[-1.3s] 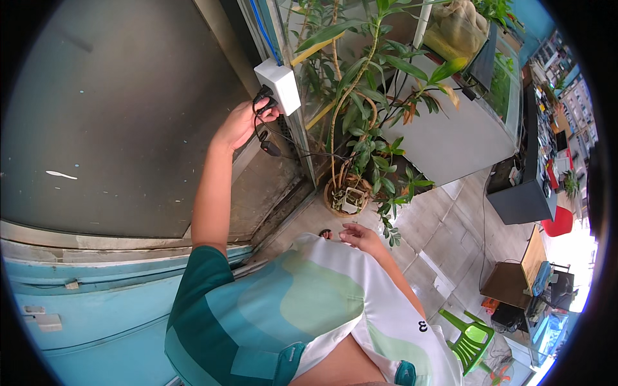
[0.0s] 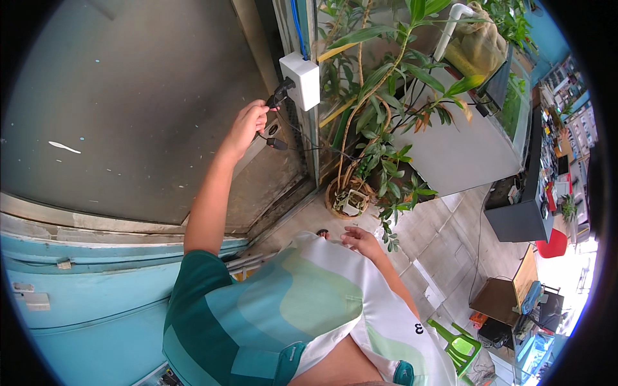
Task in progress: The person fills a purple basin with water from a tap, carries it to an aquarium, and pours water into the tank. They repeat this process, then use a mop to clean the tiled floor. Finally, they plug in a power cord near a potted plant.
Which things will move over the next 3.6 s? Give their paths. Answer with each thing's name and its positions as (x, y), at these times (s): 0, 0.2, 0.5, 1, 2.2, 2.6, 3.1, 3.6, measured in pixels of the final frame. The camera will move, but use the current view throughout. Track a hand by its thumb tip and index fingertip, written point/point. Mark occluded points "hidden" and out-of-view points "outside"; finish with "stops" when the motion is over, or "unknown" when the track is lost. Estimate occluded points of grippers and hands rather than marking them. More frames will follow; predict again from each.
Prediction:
black power cord with plug and inline switch: (276, 144) (276, 154) (282, 146) (281, 147) (291, 137) (287, 132) (283, 150) (286, 175)
left hand: (268, 104)/(274, 111) (285, 111)/(277, 108) (290, 103)/(280, 99) (281, 103)/(271, 103) (285, 99)/(277, 105) (287, 103)/(276, 104) (284, 153)/(281, 140) (280, 172)/(283, 166)
right hand: (344, 236)/(347, 230) (346, 239)/(348, 233) (349, 240)/(350, 232) (348, 237)/(350, 230) (352, 227)/(352, 222) (350, 230)/(350, 225) (322, 217)/(326, 197) (286, 189)/(299, 175)

